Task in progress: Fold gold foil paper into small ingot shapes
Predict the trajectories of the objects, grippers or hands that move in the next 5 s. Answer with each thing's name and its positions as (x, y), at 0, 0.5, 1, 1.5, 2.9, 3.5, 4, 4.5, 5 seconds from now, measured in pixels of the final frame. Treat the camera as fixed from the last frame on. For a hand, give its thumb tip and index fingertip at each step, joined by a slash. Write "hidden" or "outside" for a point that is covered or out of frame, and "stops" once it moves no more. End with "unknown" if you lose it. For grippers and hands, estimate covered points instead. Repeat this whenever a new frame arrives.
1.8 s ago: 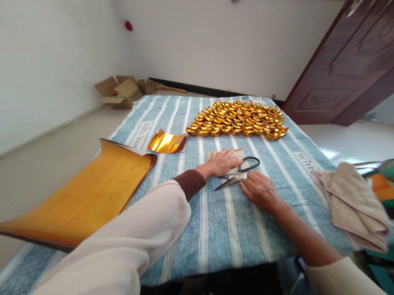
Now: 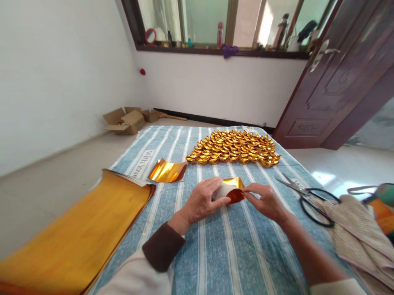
small gold foil piece: (229, 190) (233, 191) (230, 193) (228, 201) (166, 172) stops
large gold foil sheet with white back: (83, 234) (83, 234) (83, 234) (83, 234) (66, 248) (109, 242) (162, 226) (216, 210) (222, 212)
left hand: (228, 199)/(225, 183) (219, 192)/(215, 181) (211, 200)/(216, 182) (209, 202)/(215, 194) (133, 221)/(129, 223) outside/(155, 263) unknown
right hand: (246, 193)/(242, 195) (239, 181)/(244, 183) (234, 180)/(233, 178) (230, 187)/(232, 187) (231, 182)/(232, 183) (232, 183)/(232, 184) (229, 180)/(229, 180) (237, 242)/(228, 223) (242, 292)/(216, 233)

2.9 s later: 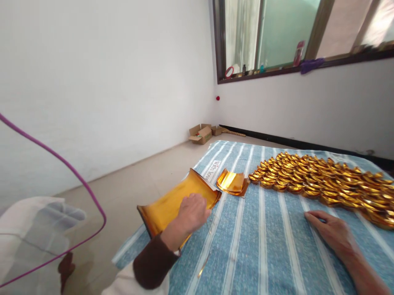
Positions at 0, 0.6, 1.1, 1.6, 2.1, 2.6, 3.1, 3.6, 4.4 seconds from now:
large gold foil sheet with white back: (175, 206) (191, 216) (228, 224) (288, 238) (293, 245) (300, 251) (292, 238) (288, 233) (291, 238)
left hand: (209, 209)/(205, 208) outside/(217, 253) unknown
right hand: (305, 214)/(305, 216) (306, 216)/(305, 217) (305, 211)/(303, 211) outside/(302, 263) outside/(282, 266) outside (318, 240)/(320, 235) (323, 243)/(322, 222) (320, 241)/(315, 235)

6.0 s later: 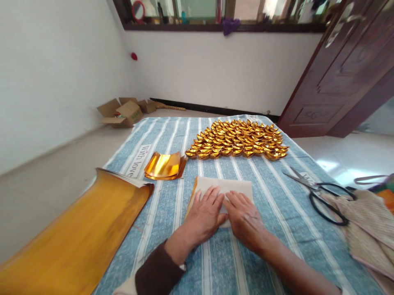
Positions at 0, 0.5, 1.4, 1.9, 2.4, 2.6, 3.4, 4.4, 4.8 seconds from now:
black-handled scissors: (313, 188) (313, 188) (313, 188) (313, 188) (313, 188) (313, 188) (313, 188) (308, 185) (282, 194)
large gold foil sheet with white back: (223, 197) (224, 198) (225, 203) (225, 202) (225, 204) (224, 204) (224, 204) (222, 197) (223, 196)
left hand: (227, 213)/(224, 196) (230, 222)/(224, 195) (229, 228)/(224, 195) (231, 229)/(223, 196) (217, 231)/(214, 196) (205, 229)/(202, 193) (199, 208)/(208, 195) (231, 220)/(225, 191) (228, 221)/(225, 188)
right hand: (231, 209)/(223, 206) (232, 219)/(225, 202) (253, 228)/(242, 212) (236, 248)/(230, 224) unknown

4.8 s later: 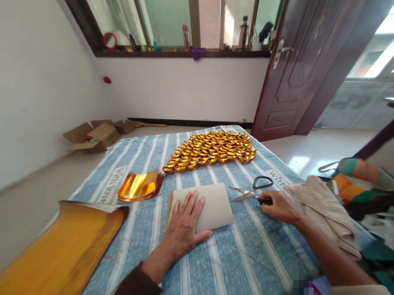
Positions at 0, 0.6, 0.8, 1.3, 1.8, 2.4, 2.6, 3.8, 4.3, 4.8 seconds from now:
black-handled scissors: (254, 194) (257, 205) (254, 208) (248, 200) (247, 203) (247, 204) (246, 204) (251, 211) (246, 215) (239, 215)
large gold foil sheet with white back: (202, 207) (202, 207) (201, 206) (204, 199) stops
left hand: (209, 232)/(203, 199) (210, 230)/(203, 200) (210, 228)/(203, 199) (218, 216)/(213, 193) (220, 208)/(217, 192) (220, 210)/(220, 194) (221, 211)/(220, 195) (225, 213)/(221, 195) (224, 210)/(222, 195) (224, 209)/(223, 195)
right hand: (265, 206)/(265, 206) (273, 218)/(270, 216) (270, 220)/(267, 218) (263, 210)/(259, 208) (257, 211)/(260, 214) (254, 211)/(260, 216) (254, 210)/(260, 217) (259, 218)/(265, 226) (254, 222)/(261, 232) (248, 221)/(253, 231)

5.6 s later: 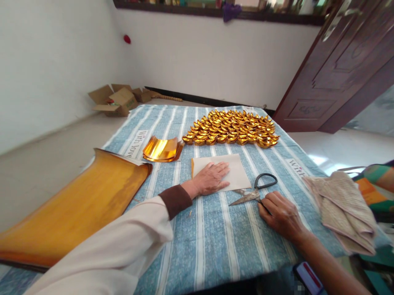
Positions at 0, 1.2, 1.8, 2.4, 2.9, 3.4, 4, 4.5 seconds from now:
black-handled scissors: (254, 194) (241, 194) (237, 195) (232, 195) (227, 197) (227, 202) (222, 203) (218, 203)
right hand: (261, 203)/(264, 211) (252, 203)/(256, 213) (249, 200)/(254, 209) (243, 202)/(247, 211) (242, 201)/(244, 210) (242, 206)/(245, 216) (237, 206)/(241, 217) (232, 207)/(235, 217)

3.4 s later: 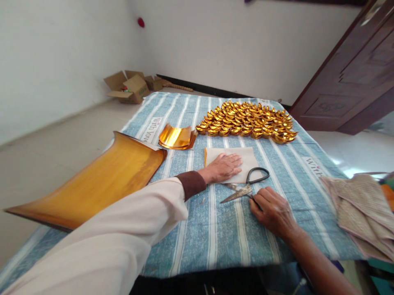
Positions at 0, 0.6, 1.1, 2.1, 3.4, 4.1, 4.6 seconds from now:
black-handled scissors: (246, 190) (241, 190) (237, 189) (234, 192) (304, 169) stops
large gold foil sheet with white back: (231, 164) (231, 164) (231, 164) (231, 163) (225, 176) (233, 188) (230, 186)
left hand: (240, 170)/(244, 164) (240, 170)/(244, 164) (240, 168)/(244, 164) (240, 167)/(243, 164) (225, 196)/(235, 185) (201, 138)/(218, 141) (220, 169)/(226, 161)
right hand: (253, 197)/(256, 207) (249, 197)/(251, 207) (244, 197)/(246, 206) (241, 200)/(244, 210) (260, 182)/(246, 172) (262, 173)/(255, 169) (269, 160)/(259, 142)

